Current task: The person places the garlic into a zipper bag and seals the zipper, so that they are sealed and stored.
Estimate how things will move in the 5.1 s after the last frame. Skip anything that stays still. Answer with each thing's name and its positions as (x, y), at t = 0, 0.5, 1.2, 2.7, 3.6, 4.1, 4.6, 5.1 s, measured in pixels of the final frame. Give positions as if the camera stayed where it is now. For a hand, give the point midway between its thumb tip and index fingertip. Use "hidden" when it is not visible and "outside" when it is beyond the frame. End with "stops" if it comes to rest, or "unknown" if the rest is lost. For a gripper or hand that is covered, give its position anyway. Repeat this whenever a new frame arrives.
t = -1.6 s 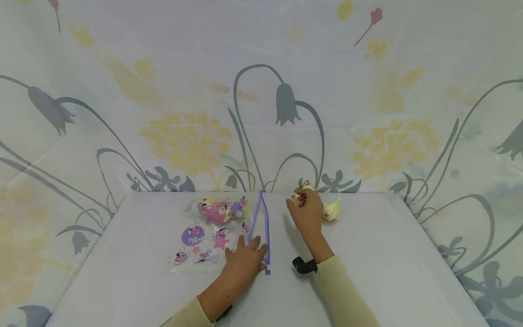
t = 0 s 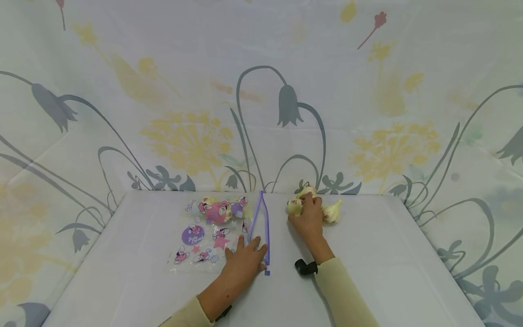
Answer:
garlic bulb: (294, 207) (289, 207) (282, 210) (265, 218) (253, 213) (249, 212) stops
right hand: (299, 206) (292, 206) (284, 209) (270, 217) (262, 212) (259, 215) (261, 213) (263, 214)

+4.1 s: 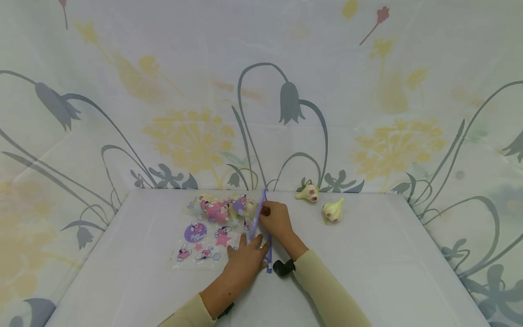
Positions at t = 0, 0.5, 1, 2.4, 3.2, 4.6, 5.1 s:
right hand: (261, 213) (263, 211) (265, 212) (306, 198) (328, 196) (332, 202) (327, 202)

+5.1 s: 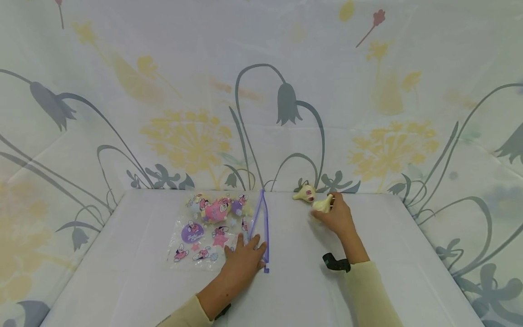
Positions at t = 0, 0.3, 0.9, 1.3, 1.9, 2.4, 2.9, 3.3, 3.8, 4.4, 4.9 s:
garlic bulb: (323, 205) (316, 207) (302, 211) (290, 215) (274, 218) (267, 215) (260, 213) (254, 211) (248, 209) (245, 209) (244, 211)
right hand: (324, 202) (318, 205) (304, 207) (293, 213) (278, 216) (272, 214) (265, 212) (260, 210) (256, 213) (253, 213) (254, 219)

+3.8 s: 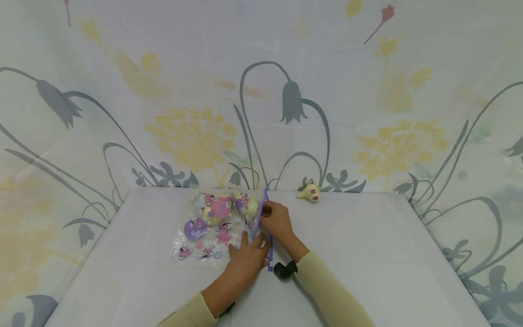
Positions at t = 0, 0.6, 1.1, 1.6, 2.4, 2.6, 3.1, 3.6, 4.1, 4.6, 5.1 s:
garlic bulb: (311, 193) (311, 193) (311, 193) (311, 193) (311, 193) (311, 193) (309, 191) (311, 191) (309, 191) (307, 195) (300, 199)
right hand: (260, 211) (257, 212) (258, 217) (262, 212) (309, 188) (319, 186) (318, 188) (315, 189) (314, 191) (312, 193) (303, 197)

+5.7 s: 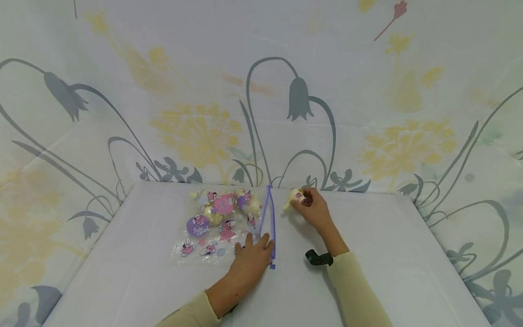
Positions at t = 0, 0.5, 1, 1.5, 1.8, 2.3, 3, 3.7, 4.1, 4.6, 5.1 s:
garlic bulb: (294, 198) (284, 202) (276, 206) (274, 208) (272, 208) (264, 208) (255, 206) (253, 202) stops
right hand: (299, 197) (287, 201) (278, 205) (276, 207) (276, 206) (270, 209) (267, 203) (266, 206) (267, 205) (273, 210) (280, 221)

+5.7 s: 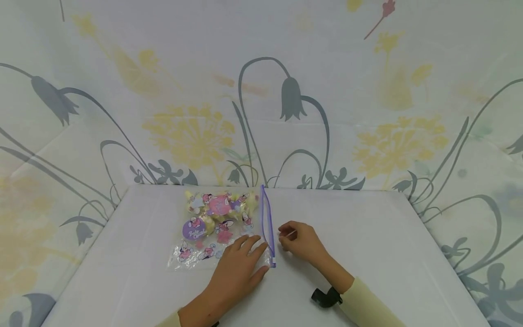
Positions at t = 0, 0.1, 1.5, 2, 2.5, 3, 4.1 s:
clear printed zipper bag with purple zip: (222, 227) (222, 227) (222, 227) (228, 224) (235, 222) stops
left hand: (270, 255) (267, 256) (267, 271) (271, 269) (275, 266) (280, 271) (279, 256)
right hand: (281, 235) (281, 237) (272, 259) (274, 258) (279, 256) (281, 253) (280, 250)

